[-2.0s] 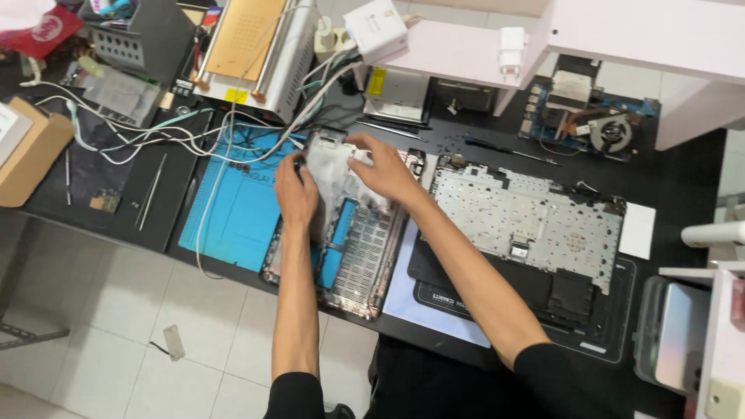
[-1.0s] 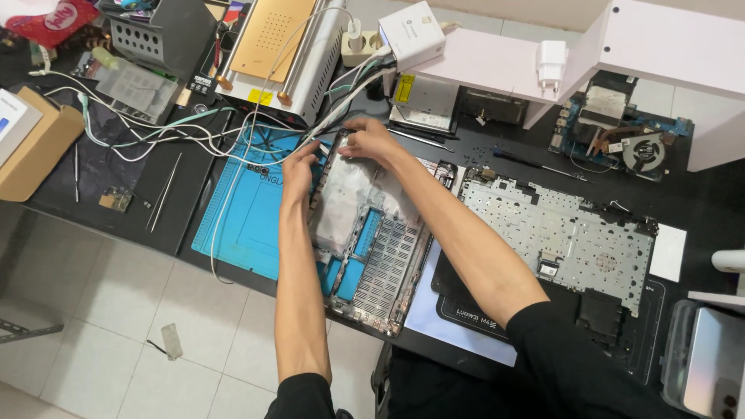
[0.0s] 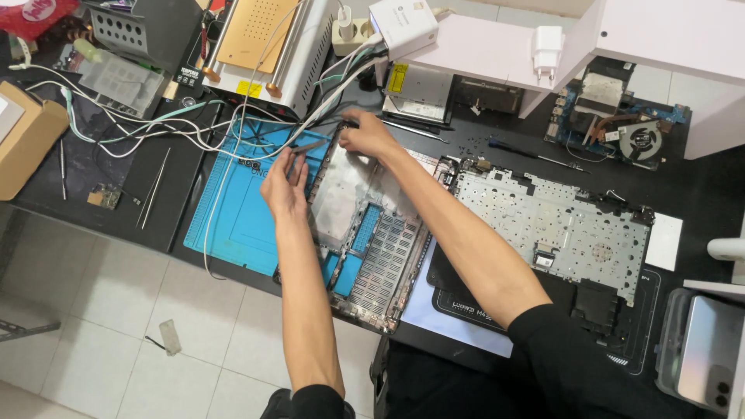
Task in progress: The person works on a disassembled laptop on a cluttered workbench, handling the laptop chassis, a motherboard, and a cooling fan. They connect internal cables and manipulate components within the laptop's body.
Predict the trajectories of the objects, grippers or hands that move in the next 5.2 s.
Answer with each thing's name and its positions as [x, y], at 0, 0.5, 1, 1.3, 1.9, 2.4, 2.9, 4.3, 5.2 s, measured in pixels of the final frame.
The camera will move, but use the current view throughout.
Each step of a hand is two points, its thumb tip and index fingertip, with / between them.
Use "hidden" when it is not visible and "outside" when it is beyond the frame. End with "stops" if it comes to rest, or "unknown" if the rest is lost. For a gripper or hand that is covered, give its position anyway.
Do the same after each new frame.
short metal tweezers: [303, 150] hidden hidden hidden hidden hidden hidden [260, 179] [257, 185]
left hand: [283, 155]/[287, 149] [276, 186]/[279, 165] [284, 175]/[284, 157] [281, 168]/[276, 148] [281, 168]/[274, 149] [291, 166]/[277, 145] [269, 145]/[275, 134] [268, 191]/[262, 184] [277, 287]/[274, 286]
right hand: [343, 133]/[340, 119] [340, 132]/[333, 124] [337, 122]/[336, 119] [331, 121]/[332, 118] [318, 127]/[321, 121] [307, 133]/[300, 125] [306, 120]/[293, 123] [384, 135]/[375, 124] [409, 160]/[405, 151]

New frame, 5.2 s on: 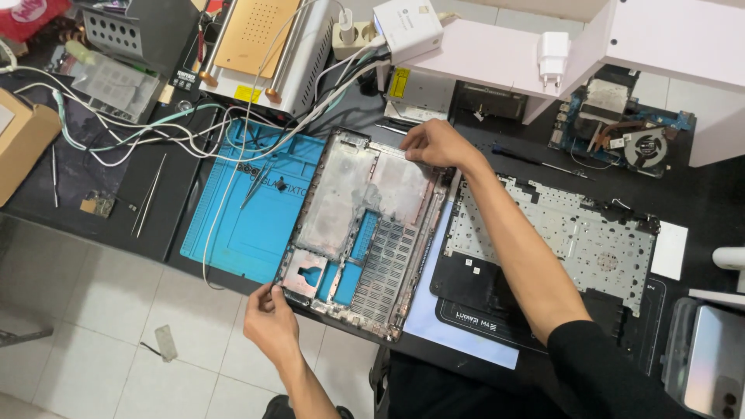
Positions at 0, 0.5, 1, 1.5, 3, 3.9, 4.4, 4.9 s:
laptop bottom case: [364, 233] [355, 222] [356, 221] [353, 218] stops
silver metal pry tool: [393, 129] hidden hidden hidden [418, 128] [417, 126] [420, 126] [421, 120]
left hand: [275, 287]/[271, 286] [268, 275]/[264, 275] [269, 273]/[266, 271] [270, 272]/[267, 270] [392, 117]/[388, 113] [386, 114]/[386, 107] [395, 128]/[383, 96] [397, 118]/[386, 98]
right hand: [407, 158]/[402, 149] [398, 144]/[392, 135] [401, 142]/[393, 133] [403, 141]/[396, 131] [445, 135]/[453, 132] [444, 130]/[462, 111] stops

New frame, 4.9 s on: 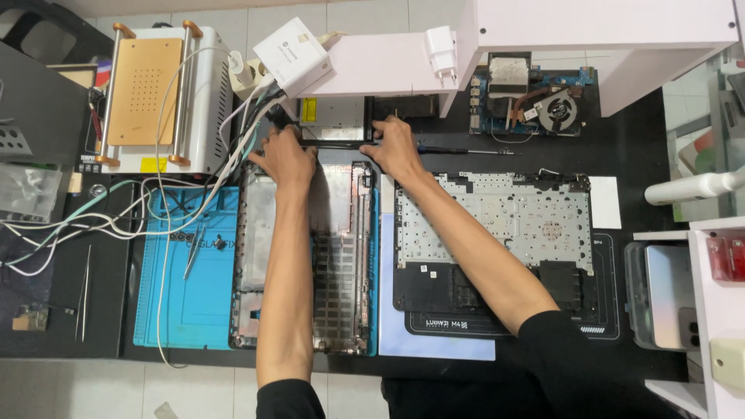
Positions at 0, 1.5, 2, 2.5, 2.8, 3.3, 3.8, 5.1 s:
black pry tool: [333, 143] hidden [338, 151] [338, 157] [346, 150] [344, 147] [344, 147] [344, 139]
left hand: [313, 151]/[295, 135] [311, 146]/[301, 134] [308, 149]/[305, 142] [306, 155]/[305, 146] [314, 151]/[311, 144] [307, 154]/[305, 141] [302, 157]/[304, 141] [401, 215]/[399, 191]
right hand: [363, 150]/[376, 123] [364, 132]/[375, 117] [376, 147]/[375, 136] [385, 150]/[382, 145] [384, 156]/[383, 148] [388, 155]/[386, 150] [384, 158]/[386, 152] [584, 255]/[603, 230]

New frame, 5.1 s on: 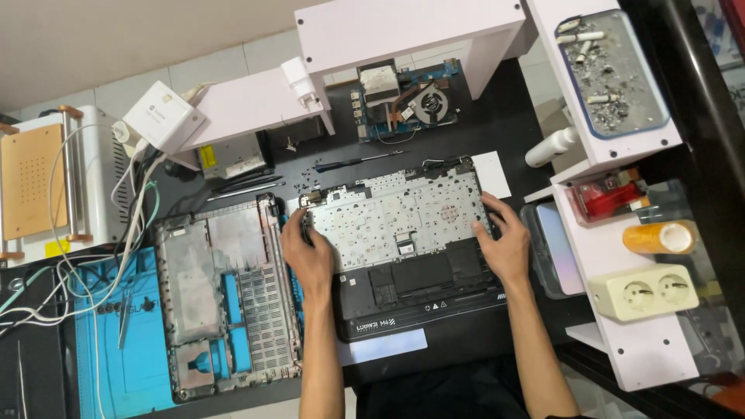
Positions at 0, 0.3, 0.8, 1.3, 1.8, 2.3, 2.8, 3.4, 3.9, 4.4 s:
left hand: [311, 229]/[303, 209] [309, 229]/[305, 211] [314, 234]/[309, 215] [323, 233]/[316, 212] [344, 222]/[337, 207] [411, 193]/[412, 178] [385, 192]/[397, 168] [386, 184]/[392, 167] stops
right hand: [474, 221]/[483, 195] [482, 221]/[490, 197] [490, 221]/[494, 200] [483, 229]/[490, 202] [474, 225]/[475, 204] [451, 140]/[450, 124] [437, 121]/[453, 94] [409, 123]/[408, 73] [422, 119]/[424, 93] [431, 107]/[427, 99]

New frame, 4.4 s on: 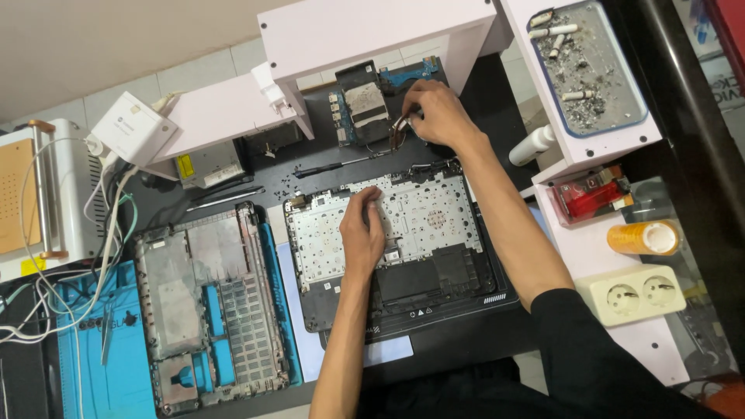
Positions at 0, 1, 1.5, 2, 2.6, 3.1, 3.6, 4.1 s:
cooling fan with copper heat pipe: [414, 114] [405, 126] [410, 129] [416, 133] [416, 148] stops
black shielding sheet with silver foil patch: [365, 102] [363, 103] [363, 102] [353, 97] [341, 104] [341, 102] [350, 125] [320, 198]
left hand: [370, 202]/[372, 189] [362, 134]/[348, 117] [353, 122]/[345, 121] [338, 121]/[334, 117] [321, 125]/[316, 119] [322, 126]/[318, 119] [326, 142]/[327, 138] [300, 223]/[302, 214]
right hand: [412, 121]/[407, 114] [392, 146]/[390, 112] [394, 152]/[397, 116] [407, 152]/[404, 114] [415, 117]/[420, 96] [414, 115]/[426, 91] [432, 113]/[436, 92] [397, 165]/[391, 150]

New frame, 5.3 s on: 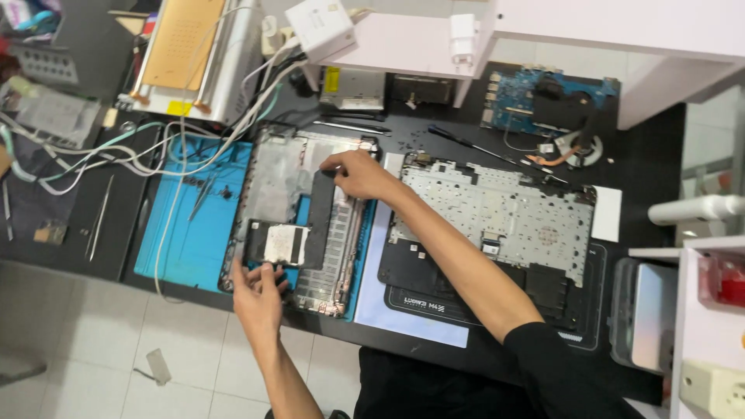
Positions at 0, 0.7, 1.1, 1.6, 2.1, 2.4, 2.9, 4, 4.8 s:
blue laptop motherboard: [547, 102] [547, 102] [540, 95] [527, 98] [536, 95] [539, 89] [533, 95] stops
left hand: [267, 266]/[238, 256] [386, 184]/[384, 172] [510, 108]/[517, 91] [496, 96]/[488, 95] [513, 93]/[506, 90] [521, 87]/[513, 86] [508, 95]/[502, 95] [508, 107]/[496, 101] [543, 107]/[532, 83]
right hand: [343, 177]/[325, 167] [526, 131]/[526, 113] [550, 138]/[606, 77] [547, 140]/[595, 86] [557, 139]/[605, 77] [562, 138]/[600, 81] [545, 143]/[590, 73] [561, 94]/[566, 89] [583, 81]/[585, 70]

